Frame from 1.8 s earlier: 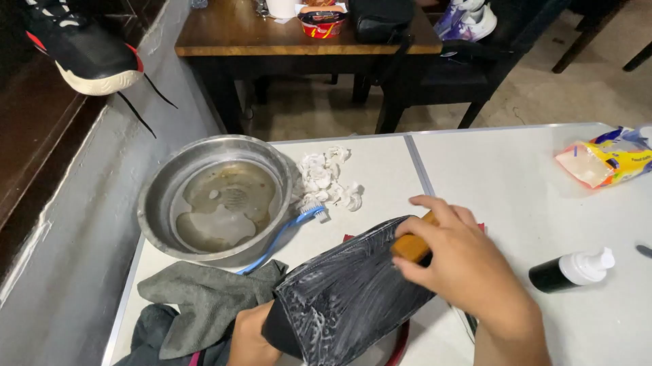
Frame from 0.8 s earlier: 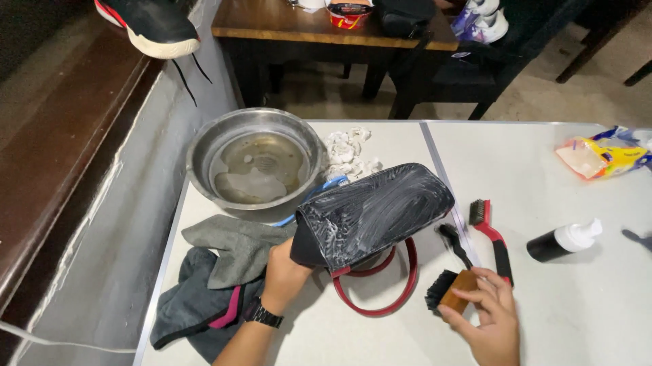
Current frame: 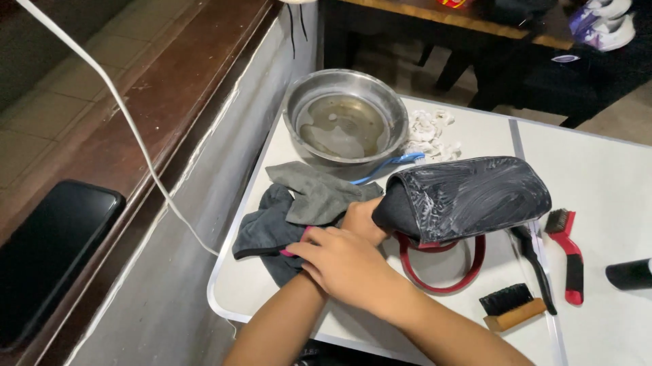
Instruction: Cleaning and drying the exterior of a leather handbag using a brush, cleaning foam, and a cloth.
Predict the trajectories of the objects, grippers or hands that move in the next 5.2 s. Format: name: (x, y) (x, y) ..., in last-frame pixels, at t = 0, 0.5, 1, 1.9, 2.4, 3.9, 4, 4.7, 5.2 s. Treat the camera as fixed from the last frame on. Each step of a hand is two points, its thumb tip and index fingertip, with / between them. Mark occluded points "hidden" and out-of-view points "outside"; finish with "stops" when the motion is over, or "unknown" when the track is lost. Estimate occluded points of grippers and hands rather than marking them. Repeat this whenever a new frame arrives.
black handbag with red handles: (464, 201) (466, 199) (470, 193) (443, 210) (461, 200) (452, 193) (449, 195) (449, 196) (457, 198)
light gray cloth: (319, 193) (308, 184) (369, 161) (440, 176) (406, 219) (417, 218) (438, 235) (432, 215) (408, 209)
left hand: (388, 220)/(385, 221) (393, 226)/(387, 227) (438, 218)/(432, 220) (387, 229)/(383, 231) (412, 210)/(409, 216) (397, 219)/(397, 195) (383, 213)/(393, 197) (381, 218)/(387, 207) (388, 211)/(391, 195)
right hand: (304, 265)/(289, 250) (310, 200)/(313, 163) (393, 174)/(398, 142) (450, 200)/(445, 177) (430, 238)/(410, 216) (438, 234)/(413, 222) (467, 229)/(445, 218) (441, 212)/(434, 178) (396, 256)/(407, 189)

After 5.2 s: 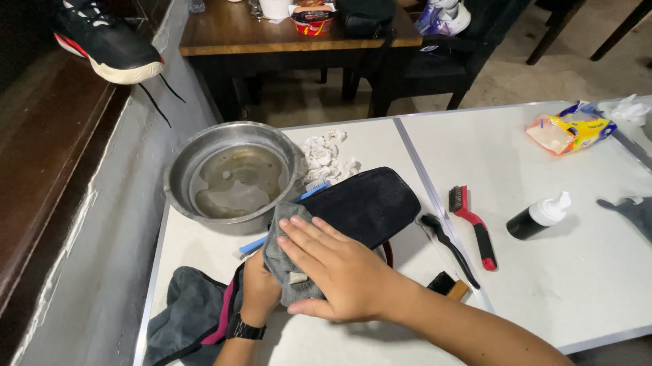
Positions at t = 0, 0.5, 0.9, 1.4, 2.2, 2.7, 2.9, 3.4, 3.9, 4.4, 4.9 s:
black handbag with red handles: (351, 216) (343, 229) (350, 218) (338, 226) (344, 218) (340, 228) (340, 228) (348, 215) stops
light gray cloth: (293, 254) (384, 212) (314, 234) (339, 229) (304, 254) (349, 228) (363, 217) (289, 249) (276, 246) (280, 238) (280, 248)
left hand: (292, 253)/(291, 235) (298, 254)/(296, 233) (298, 262)/(294, 230) (295, 255)/(293, 239) (289, 253)/(293, 234) (297, 258)/(296, 236) (301, 257)/(294, 231) (296, 257)/(291, 247) (286, 262)/(276, 275) (293, 258)/(290, 238) (295, 261)/(293, 243)
right hand: (288, 311)/(280, 238) (364, 225)/(376, 178) (294, 267)/(300, 200) (328, 274)/(321, 208) (300, 285)/(283, 231) (346, 232)/(331, 207) (358, 221)/(355, 196) (293, 260)/(274, 224) (257, 257)/(267, 204) (264, 268)/(267, 233) (259, 277)/(276, 205)

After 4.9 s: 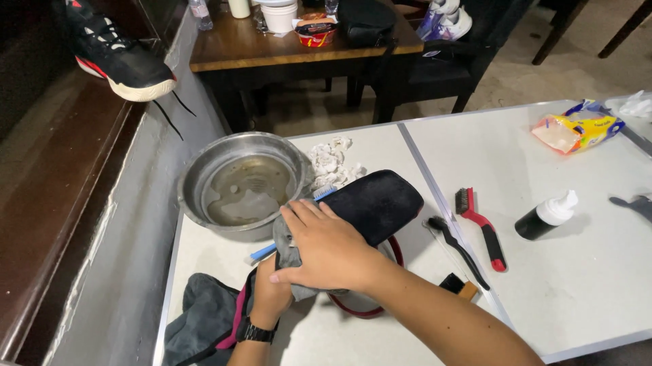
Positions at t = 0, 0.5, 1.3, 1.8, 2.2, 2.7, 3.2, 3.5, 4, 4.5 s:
black handbag with red handles: (354, 217) (349, 219) (346, 228) (357, 227) (346, 234) (353, 229) (350, 221) (356, 221) (350, 222) (353, 235)
light gray cloth: (290, 252) (288, 244) (351, 233) (338, 247) (376, 211) (336, 229) (292, 250) (293, 245) (293, 248) (396, 179)
left hand: (306, 266)/(303, 247) (307, 263)/(304, 248) (303, 256)/(299, 246) (309, 259)/(306, 252) (311, 260)/(308, 255) (314, 263)/(310, 261) (314, 264)/(310, 266) (314, 265)/(309, 268) stops
right hand: (272, 280)/(286, 210) (288, 280)/(272, 242) (334, 248)/(328, 201) (326, 269)/(321, 222) (368, 228)/(364, 192) (336, 244)/(324, 212) (289, 314)/(271, 249) (281, 285)/(278, 232) (281, 306)/(274, 241) (388, 195)/(385, 173)

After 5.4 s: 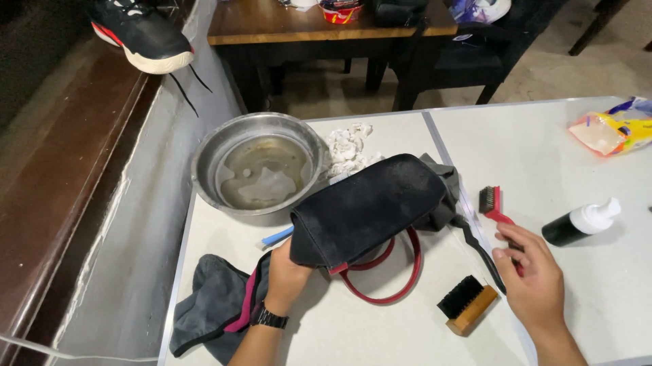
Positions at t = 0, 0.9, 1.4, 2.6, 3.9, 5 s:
black handbag with red handles: (367, 211) (363, 208) (362, 208) (363, 227) (386, 229) (373, 214)
wooden brush with black bristles: (468, 305) (476, 305) (471, 296) (369, 167) (345, 189) (358, 238)
left hand: (321, 248)/(316, 246) (319, 250)/(315, 240) (318, 250)/(312, 246) (320, 249)/(314, 256) (323, 257)/(316, 269) (314, 251)/(303, 263)
right hand: (500, 251)/(500, 228) (449, 323)/(492, 267) (452, 319)/(487, 268) (365, 220)/(356, 182) (345, 240)/(337, 204) (349, 271)/(344, 267)

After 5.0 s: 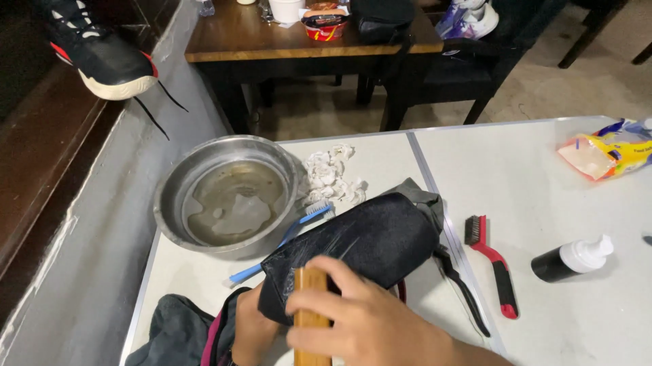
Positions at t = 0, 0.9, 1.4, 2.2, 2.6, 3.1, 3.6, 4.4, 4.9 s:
black handbag with red handles: (351, 252) (343, 260) (340, 260) (337, 263) (343, 259) (346, 263) (338, 261) stops
wooden brush with black bristles: (312, 317) (409, 234) (409, 249) (372, 249) (335, 265) (329, 267) (369, 242) (385, 249) (350, 273)
left hand: (286, 296)/(272, 309) (285, 292)/(272, 306) (288, 291)/(273, 308) (286, 295)/(274, 309) (286, 297)/(275, 308) (286, 297)/(277, 308) (286, 294)/(282, 301) stops
right hand: (298, 360)/(301, 342) (389, 251)/(397, 226) (389, 271)/(392, 242) (354, 279)/(354, 248) (319, 301)/(320, 271) (313, 305)/(313, 272) (355, 267)/(354, 242) (372, 280)/(371, 257) (335, 312)/(337, 282)

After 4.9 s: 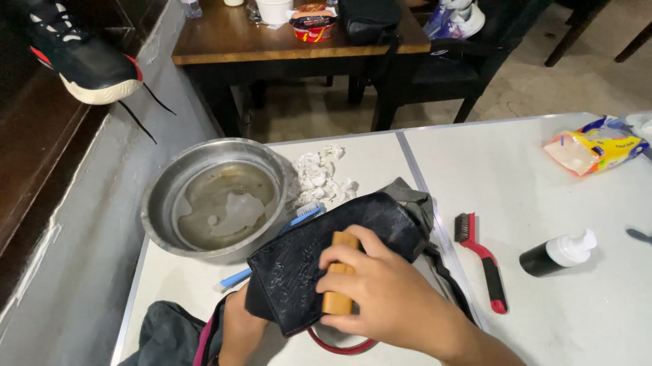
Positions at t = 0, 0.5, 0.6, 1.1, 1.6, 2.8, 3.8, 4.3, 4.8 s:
black handbag with red handles: (331, 259) (335, 263) (330, 266) (331, 264) (333, 261) (329, 265) (326, 266) (333, 273) (331, 271)
wooden brush with black bristles: (340, 272) (324, 292) (340, 252) (333, 267) (322, 302) (346, 219) (346, 216) (361, 225) (351, 216)
right hand: (326, 311)/(327, 281) (315, 330)/(312, 301) (323, 287)/(324, 259) (322, 305)/(318, 278) (320, 337)/(310, 317) (326, 257)/(327, 230) (319, 254)/(323, 226) (330, 252)/(339, 225) (324, 234)/(337, 211)

